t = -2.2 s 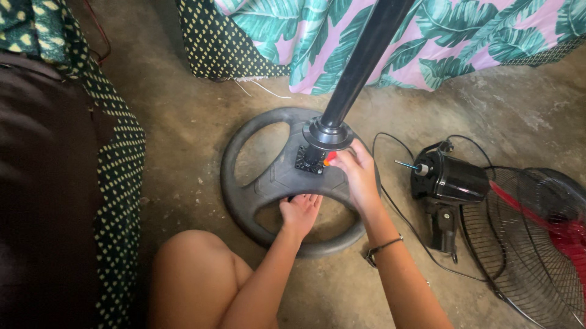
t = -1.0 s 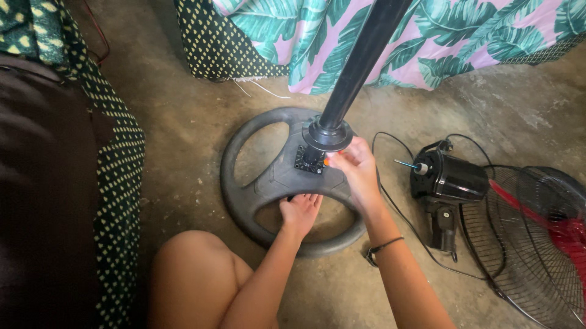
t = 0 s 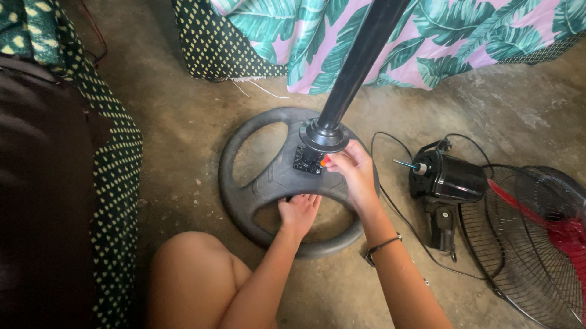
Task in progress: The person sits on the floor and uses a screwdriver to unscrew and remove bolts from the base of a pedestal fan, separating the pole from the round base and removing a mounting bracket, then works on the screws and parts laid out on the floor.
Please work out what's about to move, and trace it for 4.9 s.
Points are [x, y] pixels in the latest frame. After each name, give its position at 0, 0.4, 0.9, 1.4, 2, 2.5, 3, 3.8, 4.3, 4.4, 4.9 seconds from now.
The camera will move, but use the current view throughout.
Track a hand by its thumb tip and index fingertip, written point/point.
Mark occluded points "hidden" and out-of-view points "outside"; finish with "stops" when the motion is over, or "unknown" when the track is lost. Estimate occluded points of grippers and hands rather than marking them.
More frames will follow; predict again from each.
red-orange screwdriver: [325, 161] [325, 162] [327, 160] [332, 158] [336, 153] [346, 142] [331, 157] stops
black pole collar cover: [324, 135] [325, 135] [325, 135] [326, 133] [328, 131] [334, 114] [333, 103] [332, 108] [332, 111] [331, 110] [332, 116]
left hand: [283, 189]/[309, 178] [284, 188]/[310, 178] [284, 189]/[310, 178] [283, 188]/[311, 176] [312, 131]/[318, 142] [310, 147]/[324, 159] [285, 190]/[313, 178] [285, 185]/[306, 174] [284, 184]/[305, 173] [284, 186]/[307, 175] [291, 183]/[305, 174]
right hand: [331, 154]/[333, 146] [329, 155]/[333, 146] [332, 148]/[337, 142] [346, 133]/[339, 139] [330, 160]/[337, 136] [335, 151]/[338, 145] [328, 152]/[333, 147] [329, 150]/[341, 144] [329, 155]/[335, 148] [325, 151]/[340, 147] [330, 154]/[335, 144]

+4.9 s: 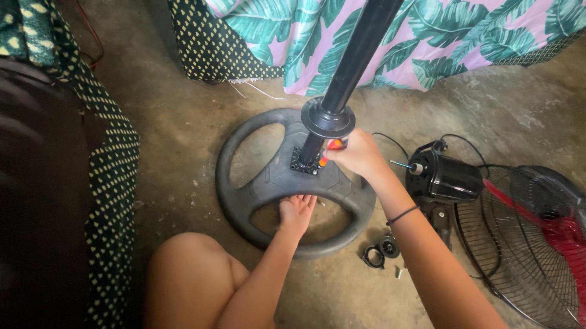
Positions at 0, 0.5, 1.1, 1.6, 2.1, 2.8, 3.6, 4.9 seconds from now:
red-orange screwdriver: [327, 156] [336, 163] [322, 168] [332, 173] [359, 201] [435, 273] [440, 302] [373, 194]
black pole collar cover: [328, 118] [326, 124] [309, 161] [309, 161] [309, 161] [309, 161] [309, 161] [324, 130]
silver bolt: hidden hidden hidden hidden hidden [385, 270] [420, 311] hidden
small silver nut: [314, 172] [314, 172] [310, 173] [315, 182] [331, 197] [406, 269] [422, 303] hidden
left hand: [288, 185]/[302, 176] [282, 188]/[305, 178] [285, 192]/[299, 186] [311, 238]/[302, 224] [313, 212]/[311, 208] [378, 268]/[381, 262] [413, 317]/[404, 305] [336, 130]/[313, 110]
right hand: [326, 155]/[331, 145] [331, 153]/[332, 148] [309, 177]/[316, 168] [318, 184]/[321, 176] [337, 199]/[337, 193] [406, 263]/[411, 265] [414, 293]/[418, 295] [352, 189]/[357, 195]

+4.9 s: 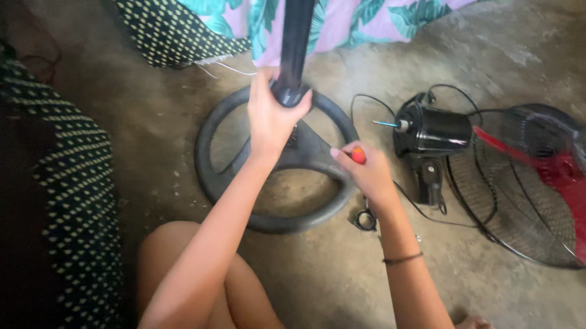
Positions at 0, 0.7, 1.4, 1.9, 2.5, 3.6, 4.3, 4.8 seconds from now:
red-orange screwdriver: [358, 156] [330, 90] [314, 64] [315, 85] [289, 111] [282, 130] [293, 131] [286, 136]
black fan pole: [294, 50] [303, 12] outside [282, 10] [251, 23] stops
round gray fan base: [284, 155] [278, 152] [277, 146] [277, 145] [271, 156] [262, 157] [267, 155] [273, 156]
black pole collar cover: [289, 94] [300, 45] [294, 29] [294, 42] [276, 59] [275, 77] [289, 93] [283, 99]
left hand: [308, 94]/[279, 76] [257, 145]/[251, 146] [264, 140]/[251, 132] [288, 166]/[301, 158] [242, 159]/[258, 156] [255, 158]/[275, 153] [268, 156]/[286, 149] [267, 156]/[285, 149]
right hand: [335, 154]/[342, 160] [303, 67]/[297, 54] [285, 57]/[308, 59] [303, 86]/[303, 57] [285, 113]/[291, 107] [277, 132]/[286, 123] [295, 125]/[295, 119] [288, 137]/[278, 123]

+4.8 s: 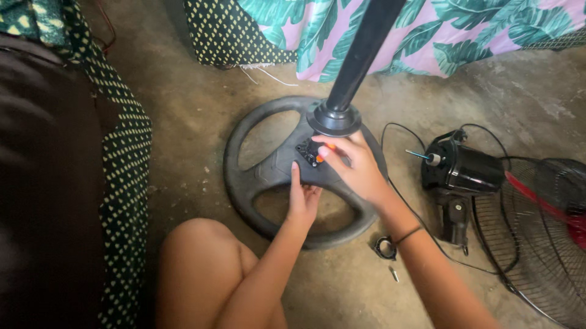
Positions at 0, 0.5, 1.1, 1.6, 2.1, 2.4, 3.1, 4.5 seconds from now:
red-orange screwdriver: [324, 154] [323, 153] [337, 154] stops
black pole collar cover: [333, 119] [334, 118] [346, 122] [342, 123] [344, 125] [344, 125] [344, 127] [342, 120]
left hand: [293, 167]/[311, 163] [296, 165]/[313, 164] [306, 169]/[320, 166] stops
right hand: [326, 154]/[319, 139] [318, 147]/[327, 132] [343, 149]/[347, 134] [332, 152]/[337, 144] [333, 149]/[341, 139] [341, 153]/[342, 138] [338, 151]/[341, 142] [348, 144]/[347, 139]

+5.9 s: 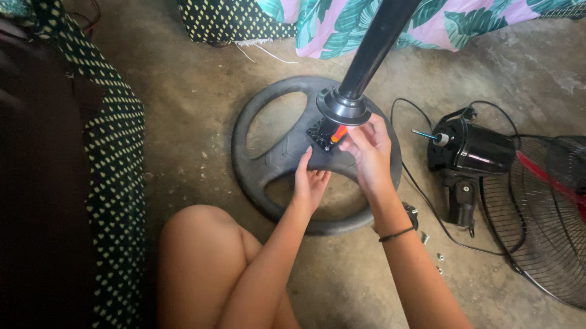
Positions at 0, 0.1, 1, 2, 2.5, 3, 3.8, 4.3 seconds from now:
red-orange screwdriver: [340, 133] [339, 134] [338, 135] [340, 138] [341, 138] [343, 136] [357, 181] [354, 146]
black pole collar cover: [343, 107] [344, 106] [343, 107] [345, 106] [345, 106] [346, 105] [345, 105] [335, 138]
left hand: [309, 151]/[319, 149] [308, 151]/[318, 149] [309, 151]/[319, 149] [308, 151]/[319, 150] [309, 152]/[318, 150] [309, 151]/[318, 149] [304, 150]/[314, 156] [299, 161]/[318, 167]
right hand: [351, 126]/[352, 118] [348, 126]/[351, 118] [337, 132]/[344, 117] [333, 132]/[340, 116] [336, 131]/[342, 121] [343, 129]/[350, 117] [343, 146]/[341, 143] [334, 144]/[343, 140]

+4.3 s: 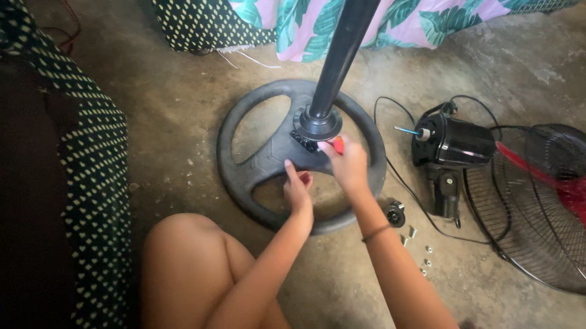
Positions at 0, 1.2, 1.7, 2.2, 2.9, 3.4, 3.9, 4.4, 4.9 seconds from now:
red-orange screwdriver: [339, 146] [440, 263] [431, 260] [412, 267] [451, 279] [466, 271] [409, 218] [346, 159] [356, 166]
black fan pole: [342, 50] [342, 50] [342, 50] [342, 50] [342, 50] [342, 50] [320, 55] [337, 2] [289, 56]
black pole collar cover: [318, 122] [318, 122] [318, 122] [318, 122] [318, 122] [318, 122] [312, 137] [292, 157] [269, 179]
silver bolt: [304, 178] [375, 249] [400, 260] stops
small silver nut: [319, 148] [420, 257] [409, 246] [388, 261] [429, 267] [430, 265] hidden hidden hidden
left hand: [287, 164]/[307, 169] [378, 265]/[371, 251] [372, 247]/[370, 240] [393, 272]/[386, 248] [375, 264]/[372, 251] [363, 203]/[363, 205] [320, 111]/[298, 94] [314, 80]/[298, 56] [287, 127]/[278, 123]
right hand: [319, 145]/[327, 141] [419, 260]/[419, 254] [408, 248]/[413, 251] [388, 267]/[389, 264] [427, 267]/[438, 259] [464, 250]/[457, 245] [420, 223]/[416, 217] [329, 163]/[351, 148] [337, 184]/[356, 157]

